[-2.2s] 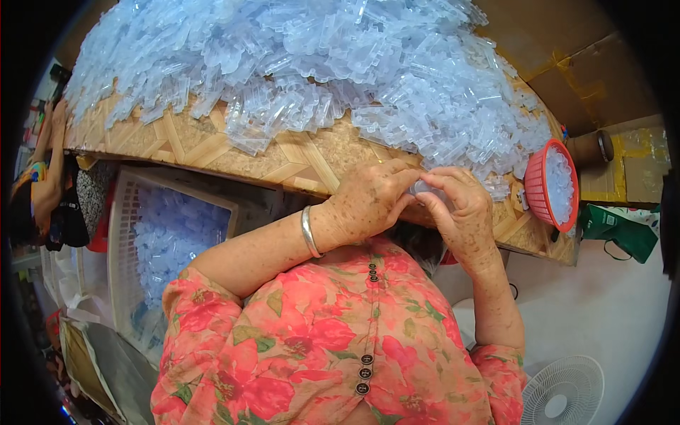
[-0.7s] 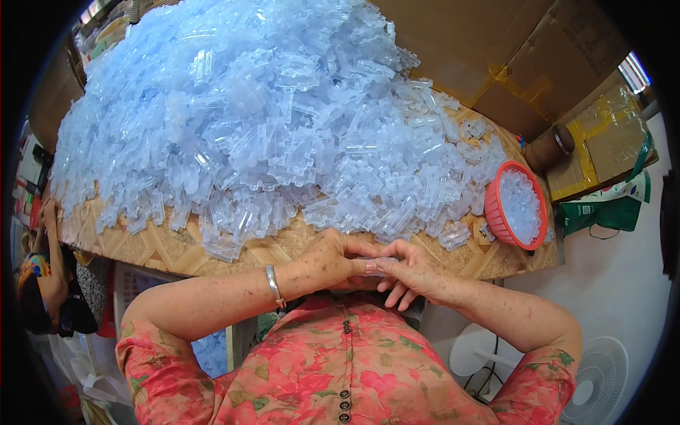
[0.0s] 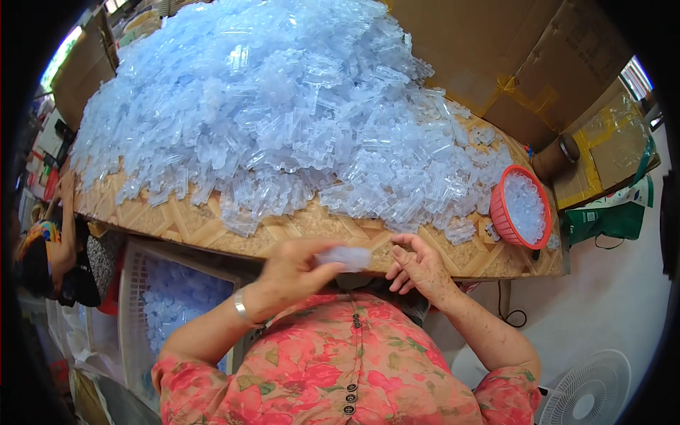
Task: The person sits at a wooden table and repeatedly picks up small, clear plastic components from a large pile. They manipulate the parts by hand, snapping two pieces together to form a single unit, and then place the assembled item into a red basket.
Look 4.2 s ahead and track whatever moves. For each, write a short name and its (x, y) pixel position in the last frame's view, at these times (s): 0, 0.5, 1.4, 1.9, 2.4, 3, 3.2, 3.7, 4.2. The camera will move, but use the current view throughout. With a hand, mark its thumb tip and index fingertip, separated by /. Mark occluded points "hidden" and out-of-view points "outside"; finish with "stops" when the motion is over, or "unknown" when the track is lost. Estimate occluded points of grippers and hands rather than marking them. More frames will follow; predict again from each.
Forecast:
clear plastic shell with round hole: hidden hidden hidden (474, 115) (396, 237) (389, 245) stops
left hand: (338, 265)/(340, 245) (170, 302)/(161, 287) (368, 252)/(372, 242) (369, 250)/(371, 242) (375, 250)/(375, 208) (378, 257)/(384, 224) stops
right hand: (393, 247)/(391, 242) (389, 251)/(384, 248) (468, 122)/(472, 111) (479, 129)/(482, 118) (409, 250)/(410, 232) (411, 253)/(416, 234) (411, 254)/(417, 237) (419, 240)/(421, 226) (471, 144)/(473, 133)

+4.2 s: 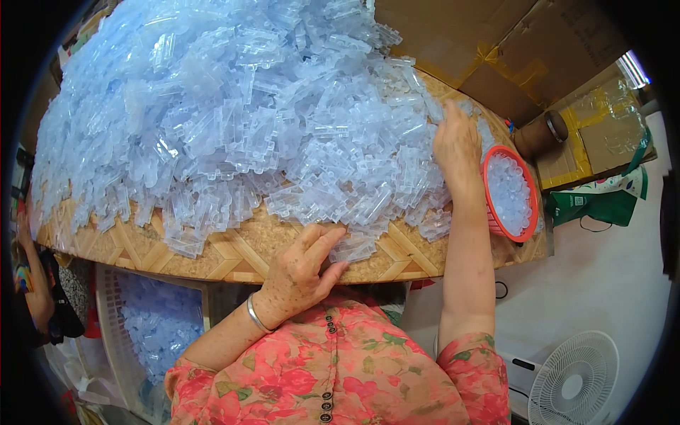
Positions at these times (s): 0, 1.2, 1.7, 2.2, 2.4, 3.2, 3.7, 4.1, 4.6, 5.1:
clear plastic shell piece: hidden (411, 227) (409, 237) (398, 243) (379, 246) (423, 222) hidden hidden hidden hidden
clear plastic shell half: hidden hidden hidden hidden hidden hidden hidden hidden (404, 98) (412, 205)
right hand: (446, 120)/(447, 107) (415, 237)/(417, 212) (419, 252)/(424, 224) (417, 239)/(410, 239) (400, 237)/(390, 239) (438, 224)/(434, 216) (442, 204)/(445, 192) (450, 177)/(447, 160) (419, 105)/(416, 92) (429, 212)/(422, 190)

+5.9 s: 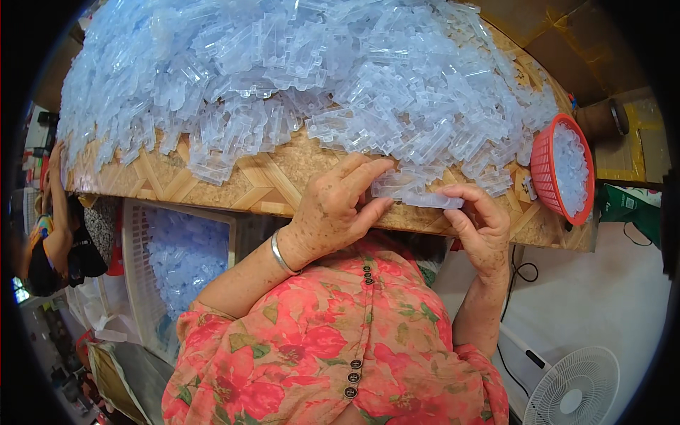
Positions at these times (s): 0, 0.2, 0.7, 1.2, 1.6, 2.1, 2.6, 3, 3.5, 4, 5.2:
clear plastic shell with round hole: (395, 186) (394, 186) (392, 186) (391, 194) (408, 202) (403, 191) (410, 203) (408, 206) (405, 204) (402, 201) (406, 192)
clear plastic shell half: (432, 200) (432, 195) (419, 188) (417, 191) (427, 199) (430, 206) (417, 207) (414, 209) (411, 207) (404, 206) (408, 196)
left hand: (385, 200)/(393, 164) (385, 199)/(392, 163) (383, 200)/(393, 162) (385, 213)/(397, 176) (403, 209)/(407, 194) (397, 201)/(413, 169) (403, 212)/(418, 164) (402, 213)/(419, 171) (406, 236)/(415, 163) (395, 217)/(410, 185) (394, 210)/(401, 173)
right hand: (447, 209)/(446, 190) (446, 202)/(442, 181) (416, 203)/(436, 166) (400, 216)/(435, 161) (407, 222)/(449, 164) (414, 227)/(448, 168) (398, 226)/(430, 171) (396, 221)/(428, 174) (393, 226)/(424, 175) (416, 215)/(423, 183) (474, 43)/(469, 34)

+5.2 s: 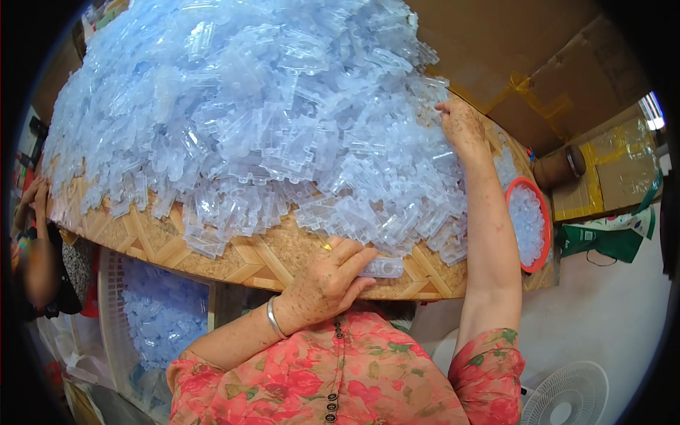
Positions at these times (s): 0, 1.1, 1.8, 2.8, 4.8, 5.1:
small round clear plastic button: hidden (456, 193) (421, 258) (388, 264) hidden hidden
left hand: (369, 282)/(376, 251) (363, 277)/(371, 250) (368, 278)/(375, 249) (366, 280)/(374, 254) (387, 274)/(388, 260) (390, 272)/(390, 260)
right hand: (440, 117)/(436, 107) (455, 189)/(458, 185) (419, 266)/(427, 257) (384, 277)/(394, 257) (386, 265)/(386, 264) (383, 267)/(385, 267)

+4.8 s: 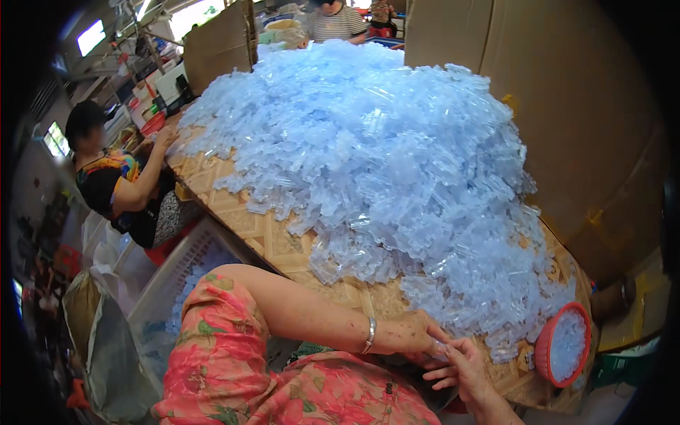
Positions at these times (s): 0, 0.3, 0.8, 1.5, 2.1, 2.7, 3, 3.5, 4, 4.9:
clear plastic shell with round hole: (439, 348) (443, 349) (408, 339) hidden hidden hidden hidden hidden hidden hidden
clear plastic shell half: (439, 351) (443, 352) (410, 342) hidden hidden hidden hidden hidden hidden hidden
clear plastic shell with round hole: hidden hidden hidden hidden hidden hidden hidden hidden (462, 338) (442, 307)
left hand: (443, 351)/(448, 344) (446, 351)/(449, 345) (403, 344)/(418, 331) (333, 318)/(349, 301) (438, 345)/(459, 336) (438, 357)/(457, 346) (439, 357)/(456, 346) (443, 348)/(466, 319) (442, 356)/(466, 328) (435, 319)/(440, 290)
right hand: (446, 344)/(445, 347) (444, 344)/(444, 347) (481, 365)/(480, 337) unknown

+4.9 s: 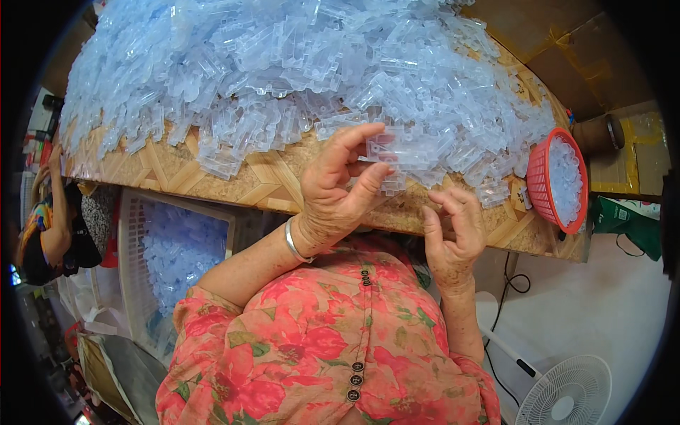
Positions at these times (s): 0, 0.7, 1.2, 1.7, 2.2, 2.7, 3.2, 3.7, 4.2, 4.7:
clear plastic shell with round hole: (391, 150) (344, 145) (376, 161) (401, 176) (414, 188) (423, 193) (420, 197) (419, 196) (423, 201) (423, 203)
clear plastic shell half: (393, 181) (384, 192) (434, 206) (445, 211) (433, 192) (430, 195) (426, 199) (430, 208) stops
left hand: (387, 169)/(379, 126) (340, 166)/(325, 125) (367, 180)/(360, 138) (388, 194)/(387, 158) (404, 202)/(410, 180) (409, 209)/(421, 171) (407, 213)/(421, 165) (409, 221)/(426, 168) (409, 227)/(424, 171) (416, 231)/(433, 173)
right hand: (425, 208)/(435, 194) (394, 213)/(408, 184) (455, 213)/(461, 187) (427, 233)/(463, 199) (402, 218)/(447, 166) (397, 224)/(447, 160) (400, 224)/(441, 167) (398, 234)/(446, 170) (398, 229)/(443, 170) (388, 221)/(443, 171)

